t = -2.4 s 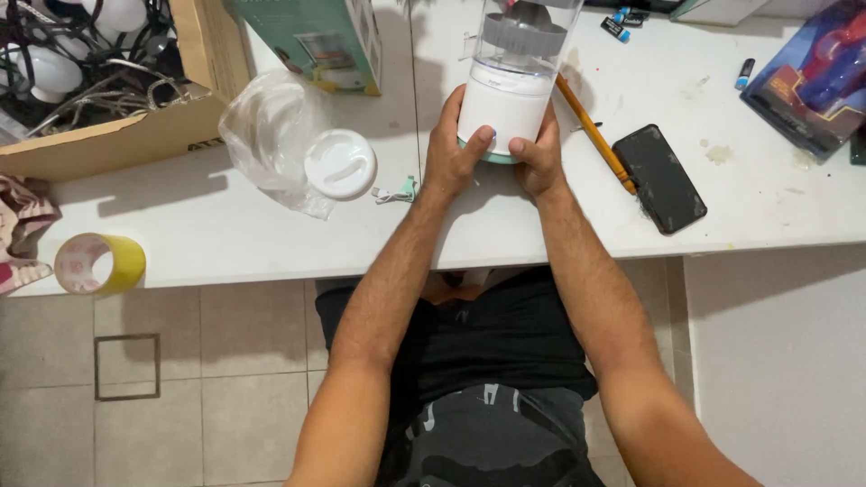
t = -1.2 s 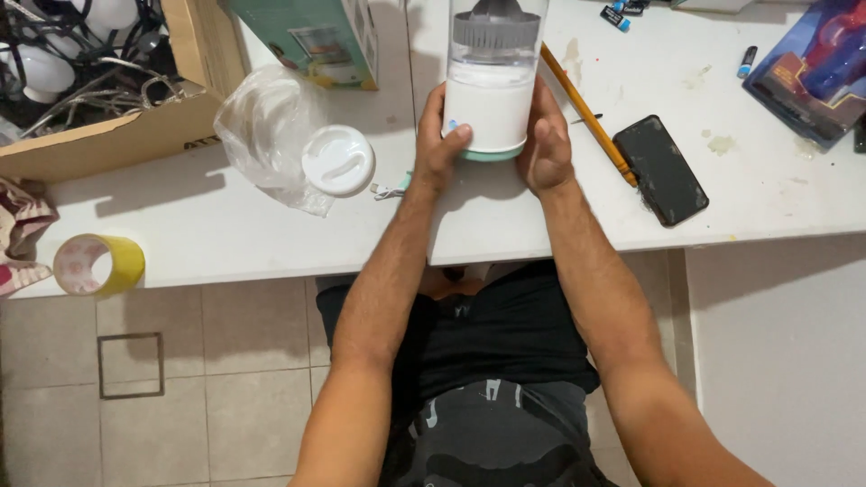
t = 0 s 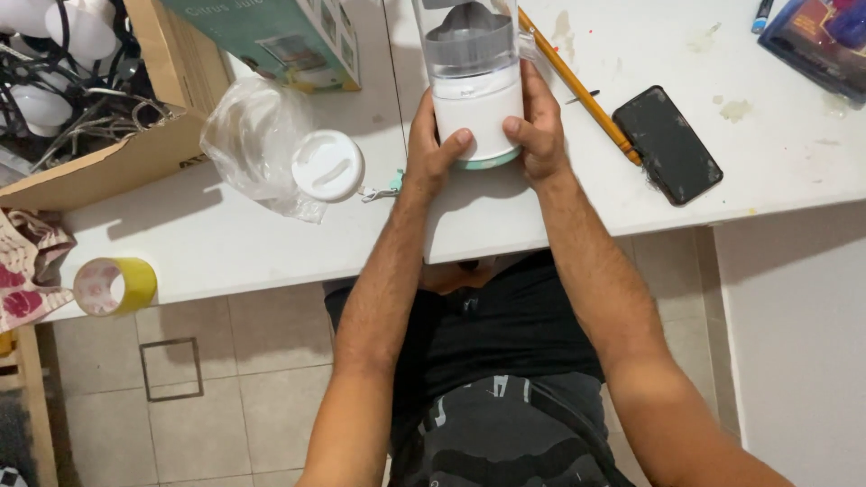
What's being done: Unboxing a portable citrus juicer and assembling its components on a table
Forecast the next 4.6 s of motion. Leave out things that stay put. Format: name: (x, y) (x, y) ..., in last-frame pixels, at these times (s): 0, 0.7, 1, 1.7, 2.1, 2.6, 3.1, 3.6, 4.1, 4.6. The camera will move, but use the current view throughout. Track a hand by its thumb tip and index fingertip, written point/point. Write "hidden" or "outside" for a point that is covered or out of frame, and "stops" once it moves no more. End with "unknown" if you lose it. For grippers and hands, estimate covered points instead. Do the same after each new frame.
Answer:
white and clear citrus juicer: (474, 74) (473, 75) (473, 78) (463, 77) (471, 75) (474, 69) (475, 70) (480, 70) (571, 86) (571, 84)
left hand: (467, 133)/(458, 80) (466, 132)/(458, 82) (467, 134)/(460, 83) (473, 134)/(431, 64) (452, 124)/(452, 75) (452, 123)/(437, 69) (452, 123)/(437, 70) (445, 125)/(439, 71) (436, 117)/(451, 79) (441, 118)/(458, 84)
right hand: (507, 121)/(502, 51) (506, 122)/(498, 53) (510, 123)/(498, 53) (510, 120)/(505, 62) (509, 120)/(478, 69) (510, 119)/(481, 64) (509, 119)/(479, 63) (517, 118)/(485, 66) (602, 121)/(510, 109) (624, 112)/(509, 104)

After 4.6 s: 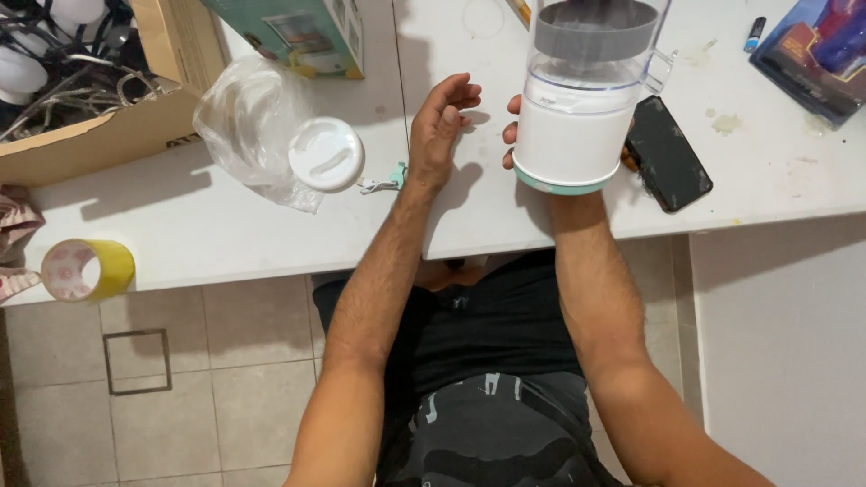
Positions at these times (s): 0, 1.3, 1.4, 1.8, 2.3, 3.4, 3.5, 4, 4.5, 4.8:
white and clear citrus juicer: (582, 85) (536, 48) (532, 54) (527, 60) (516, 67) (502, 72) (501, 73) (501, 65) (486, 61) (505, 69)
left hand: (452, 110)/(466, 78) (458, 112)/(469, 79) (462, 115)/(472, 79) (465, 117)/(476, 78) (510, 168)/(477, 69) (467, 146)/(489, 92) (467, 145)/(489, 91) (490, 139)/(478, 83) (447, 124)/(478, 113) (445, 121)/(491, 140)
right hand: (631, 116)/(518, 101) (569, 98)/(532, 58) (564, 105)/(533, 57) (553, 117)/(531, 57) (536, 133)/(540, 61) (558, 124)/(548, 69) (558, 123)/(545, 67) (528, 123)/(523, 51) (534, 124)/(526, 54) (534, 131)/(506, 74)

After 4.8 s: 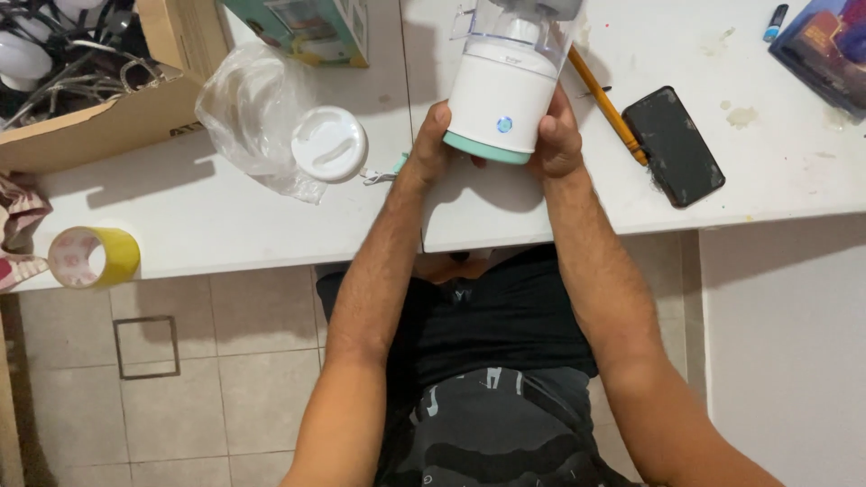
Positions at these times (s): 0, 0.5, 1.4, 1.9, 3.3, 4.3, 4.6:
white and clear citrus juicer: (511, 57) (516, 50) (531, 63) (553, 69) (520, 71) stops
left hand: (449, 111)/(496, 131) (479, 119)/(482, 59) (515, 162)/(472, 61) (480, 147)/(487, 80) (510, 142)/(474, 68) stops
right hand: (541, 122)/(513, 63) (543, 104)/(546, 28) (557, 99)/(540, 52) (615, 93)/(525, 55) (561, 96)/(544, 39) stops

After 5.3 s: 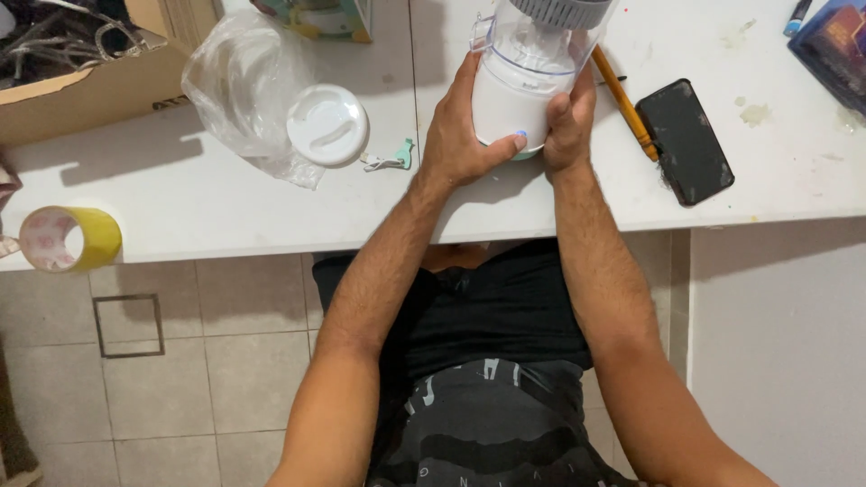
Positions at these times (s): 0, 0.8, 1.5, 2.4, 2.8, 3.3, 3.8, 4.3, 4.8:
white and clear citrus juicer: (530, 60) (532, 49) (530, 47) (528, 75) (511, 88) (515, 93) (515, 95) stops
small teal spout plug: (405, 154) (405, 154) (405, 154) hidden hidden (443, 58) (452, 62) (449, 67) (447, 73)
left hand: (523, 138)/(487, 45) (520, 135)/(481, 41) (523, 137)/(479, 42) (454, 128)/(414, 78) (404, 140)/(407, 141) (441, 55)/(446, 37) (444, 62)/(448, 50) (440, 66)/(441, 56) (438, 74)/(442, 74)
right hand: (563, 102)/(557, 31) (561, 96)/(562, 27) (565, 96)/(556, 25) (519, 131)/(557, 41) (498, 154)/(546, 51) (498, 151)/(552, 43) (497, 152)/(550, 46) stops

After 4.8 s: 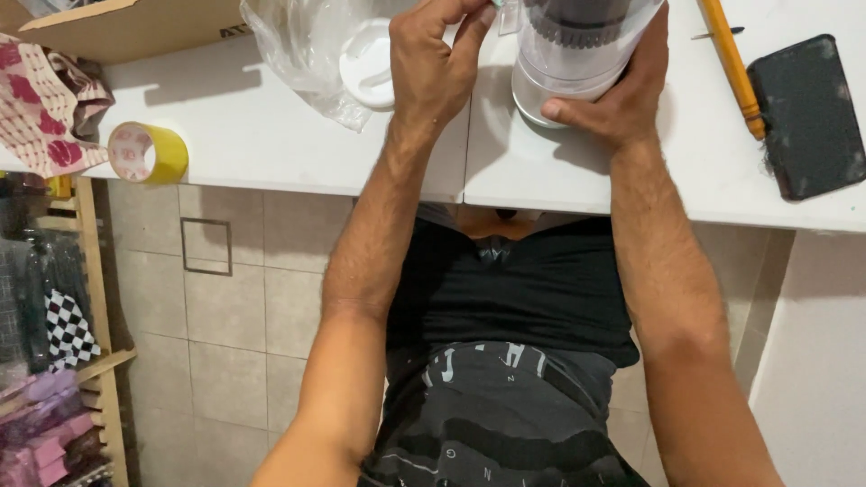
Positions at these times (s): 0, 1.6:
small teal spout plug: (495, 3) (494, 29)

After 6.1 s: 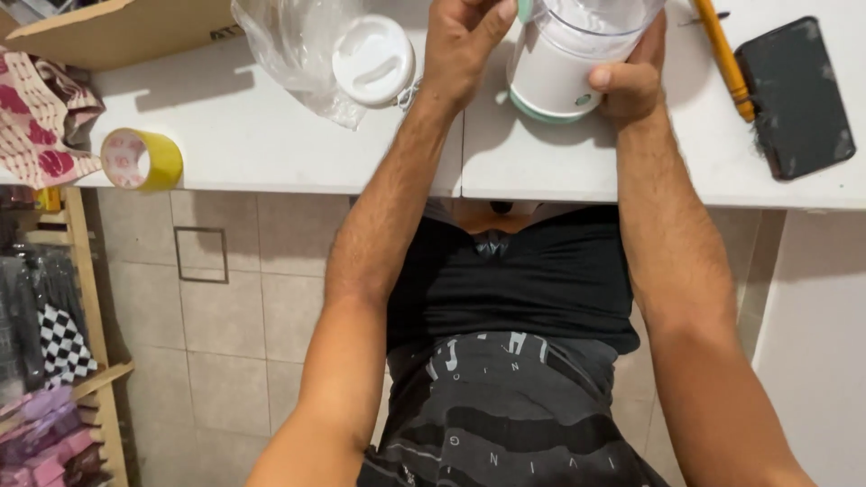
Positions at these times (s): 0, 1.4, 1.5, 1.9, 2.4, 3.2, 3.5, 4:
white and clear citrus juicer: (579, 30) (571, 29) (571, 32) (563, 39) (568, 44) (567, 35) stops
small coiled white cable: (407, 96) (412, 92) (410, 89) (426, 59) (445, 48) (433, 44) (417, 20) hidden
right hand: (592, 73)/outside (545, 112)/(557, 18) (544, 113)/(553, 21) (540, 113)/(549, 25) (542, 121)/(549, 38) (542, 118)/(548, 25) (541, 119)/(547, 36) (542, 119)/(545, 35)

